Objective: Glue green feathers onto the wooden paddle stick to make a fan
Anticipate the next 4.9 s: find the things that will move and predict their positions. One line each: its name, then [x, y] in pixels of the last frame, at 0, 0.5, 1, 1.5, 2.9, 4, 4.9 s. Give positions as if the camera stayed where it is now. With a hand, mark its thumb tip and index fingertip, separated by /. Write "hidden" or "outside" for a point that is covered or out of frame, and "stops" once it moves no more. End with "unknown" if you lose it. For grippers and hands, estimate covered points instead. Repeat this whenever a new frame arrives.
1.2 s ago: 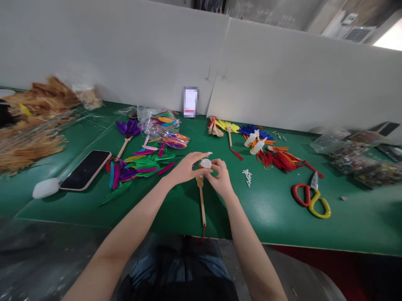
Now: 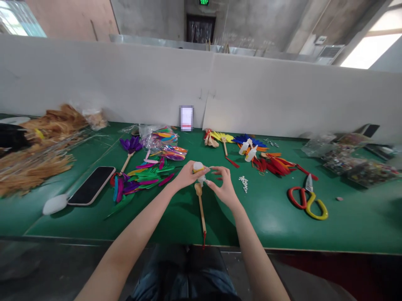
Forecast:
left hand: [208, 171]/[206, 170] [206, 172]/[203, 173] [204, 173]/[200, 173] [203, 170]/[197, 173] [202, 171]/[197, 176] stops
right hand: [206, 182]/[210, 169] [197, 175]/[193, 165] [200, 174]/[197, 166] [208, 170]/[212, 172] [211, 166]/[211, 173] [216, 166]/[211, 177] [215, 167]/[208, 178]

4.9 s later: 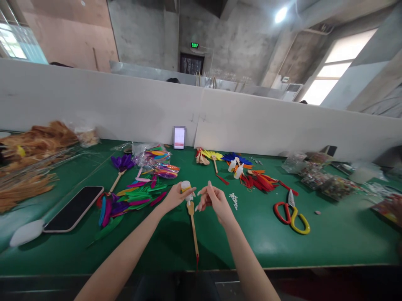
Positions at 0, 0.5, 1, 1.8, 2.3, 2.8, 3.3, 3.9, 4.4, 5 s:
small white glue bottle with yellow label: [187, 190] [188, 191] [191, 191] [197, 188] [193, 190] stops
right hand: [207, 184]/[201, 195] [205, 189]/[204, 196] [213, 182]/[207, 192] [192, 188]/[192, 186] [193, 195]/[190, 191] [193, 194]/[191, 194] [198, 196]/[198, 199] stops

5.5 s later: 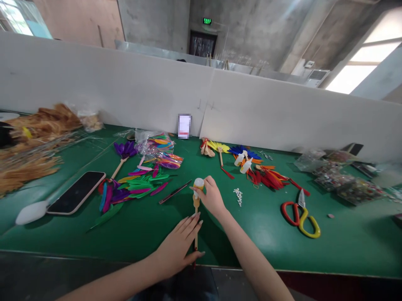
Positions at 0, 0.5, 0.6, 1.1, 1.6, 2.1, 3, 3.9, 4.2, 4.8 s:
small white glue bottle with yellow label: [198, 186] [204, 183] [198, 188] [201, 188] [202, 186] [200, 188] [200, 188] [208, 181] [203, 186] [201, 183]
right hand: [195, 186]/[199, 190] [198, 185]/[201, 189] [197, 186]/[201, 190] [198, 186]/[202, 190] [196, 187]/[200, 191] [198, 187]/[202, 190] [198, 185]/[204, 192] [205, 179]/[207, 173] [203, 174]/[203, 177] [209, 165]/[203, 178]

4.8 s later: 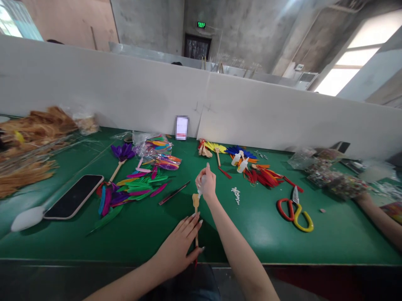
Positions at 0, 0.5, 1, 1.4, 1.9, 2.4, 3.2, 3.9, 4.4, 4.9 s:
small white glue bottle with yellow label: [201, 182] [201, 181] [202, 181] [202, 179] [203, 178] [205, 173] [204, 181] [197, 185] [199, 191] [198, 191]
left hand: [200, 249]/[204, 224] [201, 251]/[204, 223] [194, 232]/[199, 213] [181, 201]/[187, 191] [204, 264]/[207, 229] stops
right hand: [208, 165]/[202, 178] [207, 164]/[199, 173] [210, 163]/[201, 173] [210, 162]/[202, 171] [210, 158]/[203, 169] [211, 154]/[204, 165] [209, 164]/[204, 173] [200, 170]/[197, 180] [202, 174]/[198, 185] [200, 175]/[196, 187]

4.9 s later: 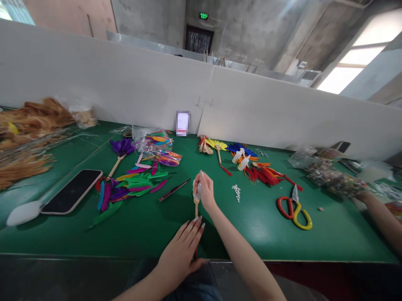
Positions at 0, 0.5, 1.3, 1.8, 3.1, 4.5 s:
small white glue bottle with yellow label: [199, 188] [201, 186] [201, 187] [203, 185] [204, 184] [204, 178]
right hand: [202, 172]/[197, 184] [205, 170]/[199, 181] [206, 171]/[199, 182] [206, 170]/[200, 181] [212, 168]/[202, 177] [213, 162]/[202, 171]

